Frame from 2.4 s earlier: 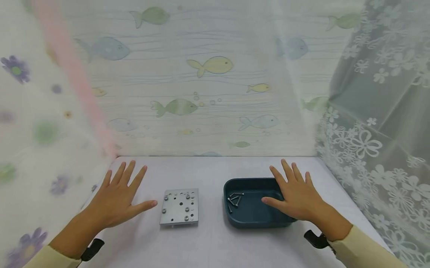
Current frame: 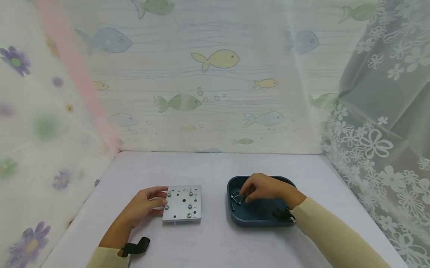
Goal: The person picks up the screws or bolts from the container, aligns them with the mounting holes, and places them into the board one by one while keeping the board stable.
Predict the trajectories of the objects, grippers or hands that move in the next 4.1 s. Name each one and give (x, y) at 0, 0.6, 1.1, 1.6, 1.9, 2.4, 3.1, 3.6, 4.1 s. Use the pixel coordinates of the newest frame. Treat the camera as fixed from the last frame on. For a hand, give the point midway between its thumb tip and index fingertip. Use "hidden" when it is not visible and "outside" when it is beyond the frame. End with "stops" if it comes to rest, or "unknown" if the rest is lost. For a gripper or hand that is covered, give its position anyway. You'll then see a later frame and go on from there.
silver socket-head bolt: (241, 199) (240, 200) (239, 203) (236, 201) (235, 200) (233, 195) (211, 187) (192, 191) (185, 197)
right hand: (241, 199) (238, 202) (237, 204) (235, 203) (233, 200) (229, 192) (208, 185) (190, 188) (184, 192)

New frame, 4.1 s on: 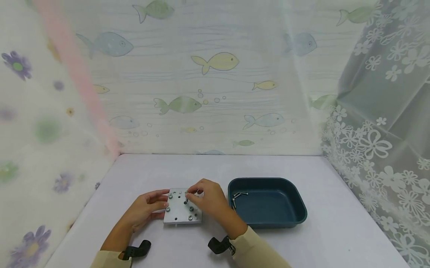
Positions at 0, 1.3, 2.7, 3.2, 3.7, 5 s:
right hand: (184, 194) (182, 202) (213, 193) (231, 192) (232, 199) (236, 203)

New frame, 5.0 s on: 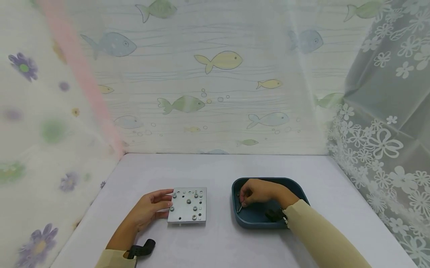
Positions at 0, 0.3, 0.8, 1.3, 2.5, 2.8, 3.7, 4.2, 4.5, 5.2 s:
silver socket-head bolt: (241, 208) (242, 205) (241, 199) (240, 190) (210, 199) (205, 204) (199, 212) stops
right hand: (240, 204) (241, 203) (241, 196) (238, 187) (208, 199) (203, 204) (196, 211) stops

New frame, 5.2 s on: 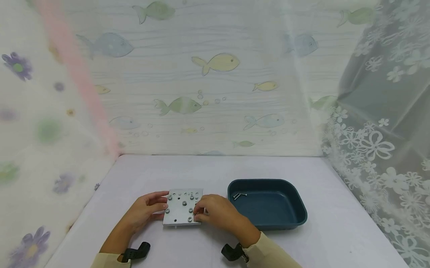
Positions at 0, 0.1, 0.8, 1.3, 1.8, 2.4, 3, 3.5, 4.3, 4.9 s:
right hand: (193, 217) (193, 217) (202, 204) (221, 191) (233, 186) (242, 189) (245, 195) (244, 197) (246, 197) (244, 187)

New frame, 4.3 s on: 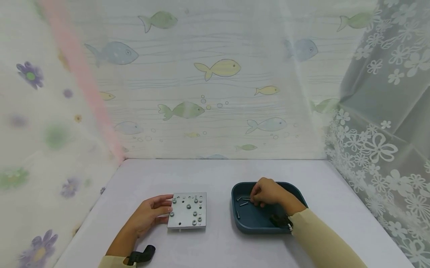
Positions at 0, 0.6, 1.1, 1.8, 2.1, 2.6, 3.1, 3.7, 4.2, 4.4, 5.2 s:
thin silver screw: (247, 199) (246, 191) (240, 183) (225, 177) (214, 178) (195, 190) (183, 199) stops
right hand: (250, 200) (247, 190) (240, 181) (223, 172) (212, 174) (192, 185) (181, 194) (179, 195) stops

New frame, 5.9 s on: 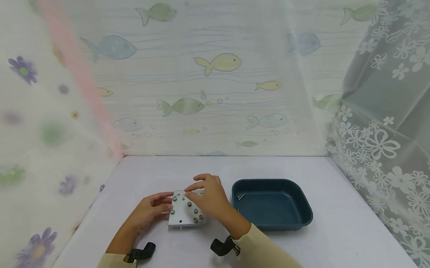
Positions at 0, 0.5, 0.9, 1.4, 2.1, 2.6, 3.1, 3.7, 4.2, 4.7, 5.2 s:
long silver screw: (241, 197) (241, 197) (241, 197) (241, 197) (242, 198) (242, 199) (243, 196) (243, 190) (238, 182) (234, 180) (228, 183)
right hand: (183, 192) (209, 191) (227, 189) (237, 192) (243, 197) (244, 199) (244, 195) (244, 188) (240, 181) (236, 179) (230, 182)

